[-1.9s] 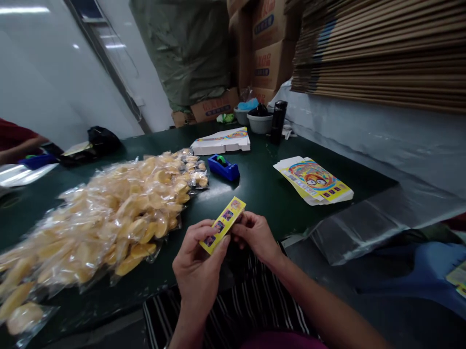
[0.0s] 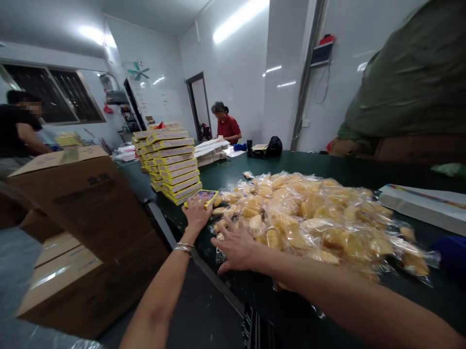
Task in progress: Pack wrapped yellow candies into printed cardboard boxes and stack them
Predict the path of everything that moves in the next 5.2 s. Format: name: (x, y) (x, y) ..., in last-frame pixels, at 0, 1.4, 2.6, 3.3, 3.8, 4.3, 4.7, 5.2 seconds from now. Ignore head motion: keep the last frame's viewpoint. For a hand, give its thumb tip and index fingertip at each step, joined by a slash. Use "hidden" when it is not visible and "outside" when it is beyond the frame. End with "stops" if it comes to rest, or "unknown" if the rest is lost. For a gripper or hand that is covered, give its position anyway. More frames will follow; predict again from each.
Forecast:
closed yellow printed candy box: (202, 200) (196, 205) hidden hidden hidden (277, 218) stops
right hand: (218, 271)/(217, 239) (262, 286)/(254, 245) outside unknown

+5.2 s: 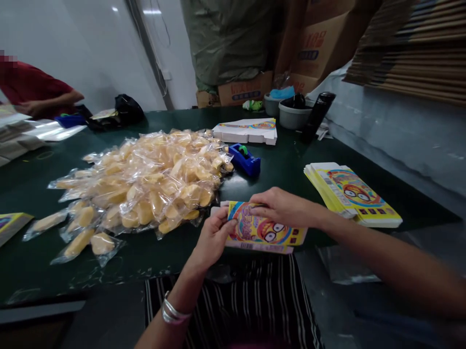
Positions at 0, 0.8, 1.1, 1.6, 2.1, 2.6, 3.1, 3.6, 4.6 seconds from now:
yellow printed candy box with end flaps: (262, 229) (260, 234) (258, 232) (229, 297) outside outside outside outside (241, 345)
left hand: (241, 219)/(244, 215) (238, 211)/(242, 222) (232, 209)/(233, 213) (219, 245)/(204, 220) (218, 304)/(219, 294) (222, 302)/(224, 302) (237, 299)/(231, 305) (233, 307)/(233, 286) (217, 280)/(218, 278)
right hand: (249, 217)/(254, 218) (247, 222)/(241, 223) (253, 213)/(248, 215) (250, 240)/(244, 234) (264, 307)/(255, 295) (267, 302)/(267, 303) (266, 301)/(268, 299) (275, 306)/(273, 314) (260, 290)/(260, 283)

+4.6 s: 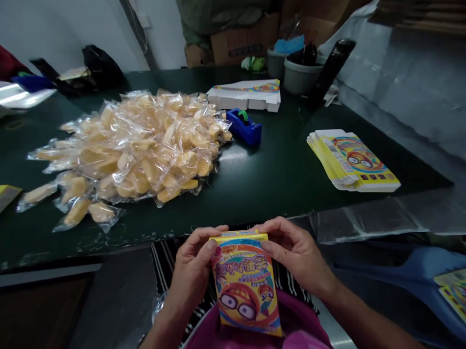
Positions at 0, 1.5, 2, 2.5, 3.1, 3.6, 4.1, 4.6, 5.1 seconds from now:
yellow printed candy box with end flaps: (246, 285) hidden (240, 224) (252, 167) (265, 151) (270, 184) (276, 232) (274, 211) (266, 180)
right hand: (260, 244)/(260, 238) (253, 115)/(252, 119) (251, 128)/(251, 131) (321, 146)/(319, 166) (317, 181)/(296, 195) (300, 189)/(268, 183) (280, 199)/(285, 200) (294, 209)/(282, 187) (277, 198)/(268, 168)

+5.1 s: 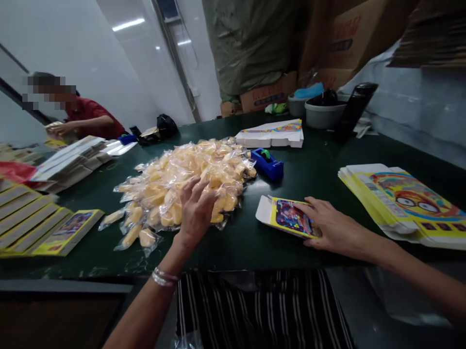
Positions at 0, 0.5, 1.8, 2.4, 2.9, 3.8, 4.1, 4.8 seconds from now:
yellow printed candy box with end flaps: (293, 217) (308, 235) (321, 234) (317, 233) (320, 232) (316, 234) (302, 245) (277, 298)
wrapped yellow candy: hidden (263, 222) (287, 221) hidden hidden hidden hidden hidden
wrapped yellow candy: hidden hidden (242, 233) (282, 218) (290, 217) hidden hidden hidden
left hand: (217, 196)/(221, 196) (270, 229)/(276, 235) (242, 232)/(242, 216) (274, 227)/(282, 228) (302, 239)/(291, 204) (283, 214)/(283, 216) (307, 226)/(305, 226) (248, 268)/(240, 244)
right hand: (307, 240)/(294, 205) (328, 261)/(308, 221) (336, 256)/(319, 220) (334, 257)/(317, 219) (334, 256)/(318, 218) (330, 254)/(317, 218) (313, 262)/(303, 225) (289, 280)/(291, 239)

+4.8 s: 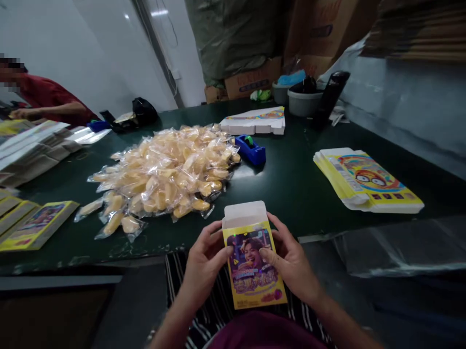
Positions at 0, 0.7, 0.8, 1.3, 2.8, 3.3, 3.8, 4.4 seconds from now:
yellow printed candy box with end flaps: (252, 262) (261, 312) (262, 310) (263, 300) (264, 299) (261, 301) (256, 299) (260, 300)
left hand: (227, 240)/(220, 221) (238, 276)/(239, 282) (240, 274)/(238, 276) (244, 277)/(245, 278) (248, 273)/(255, 272) (260, 271)/(270, 270) (249, 277)/(258, 282) (247, 279)/(250, 276)
right hand: (262, 247)/(266, 214) (274, 271)/(271, 271) (277, 269)/(275, 271) (281, 274)/(282, 272) (277, 279)/(271, 269) (273, 281)/(267, 258) (269, 284)/(263, 274) (274, 280)/(272, 277)

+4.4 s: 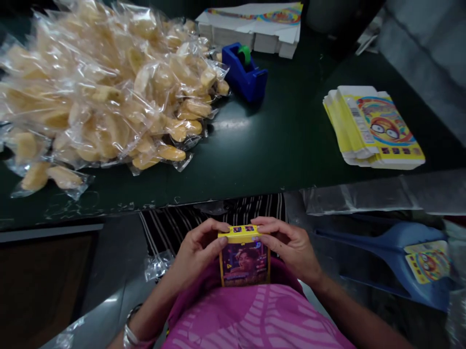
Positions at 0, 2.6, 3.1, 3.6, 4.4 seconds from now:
yellow printed candy box with end flaps: (244, 256) hidden (220, 220) (247, 177) (260, 188)
right hand: (260, 236)/(258, 234) (250, 75)/(249, 80) (261, 59)/(258, 70) (287, 194)/(275, 211) (263, 183)/(258, 184)

